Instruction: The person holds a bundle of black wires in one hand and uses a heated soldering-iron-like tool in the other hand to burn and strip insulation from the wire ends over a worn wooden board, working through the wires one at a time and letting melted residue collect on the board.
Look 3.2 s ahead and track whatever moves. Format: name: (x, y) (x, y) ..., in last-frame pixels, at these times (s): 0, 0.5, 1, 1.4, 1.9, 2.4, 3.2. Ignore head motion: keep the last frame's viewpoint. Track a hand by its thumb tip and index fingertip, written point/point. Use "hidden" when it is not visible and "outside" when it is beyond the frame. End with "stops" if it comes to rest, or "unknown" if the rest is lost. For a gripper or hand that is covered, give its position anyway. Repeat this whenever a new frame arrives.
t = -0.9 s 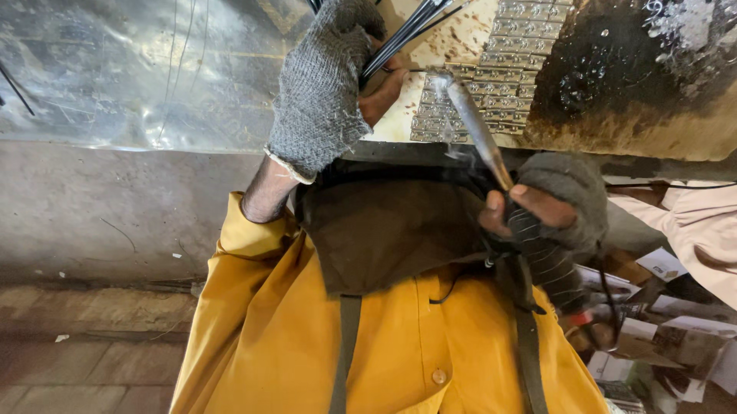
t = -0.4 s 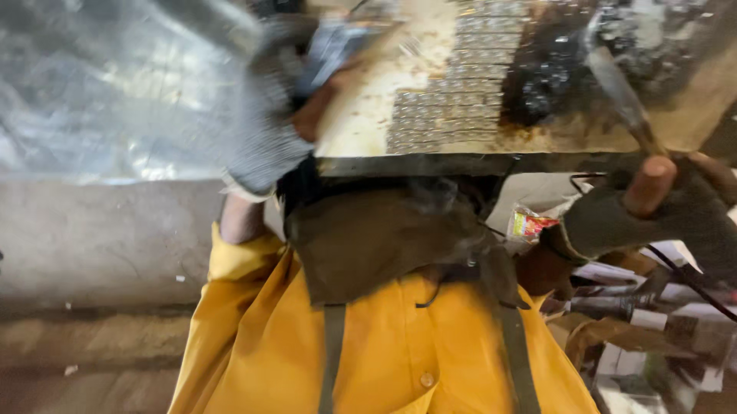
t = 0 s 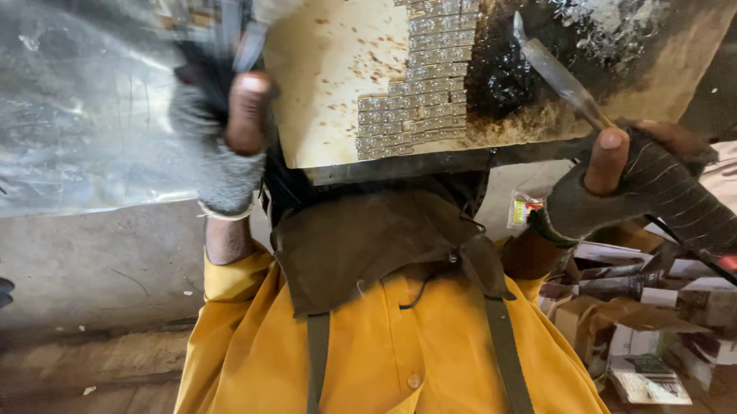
bundle of black wires: (219, 63) (309, 78) (322, 80) (327, 74) (300, 76) (213, 80) (309, 94)
soldering iron with wrapped handle: (628, 149) (570, 181) (534, 174) (506, 193) (646, 159) (622, 147) (519, 185)
left hand: (262, 76)/(235, 43) (338, 108)/(323, 92) (339, 107)/(329, 90) (340, 98)/(324, 84) (322, 102)/(301, 71) (268, 87)/(250, 71) (333, 111)/(313, 101)
right hand: (619, 134)/(650, 134) (548, 161)/(583, 154) (518, 163)/(555, 152) (492, 179)/(527, 170) (642, 123)/(690, 124) (601, 131)/(644, 130) (502, 170)/(531, 156)

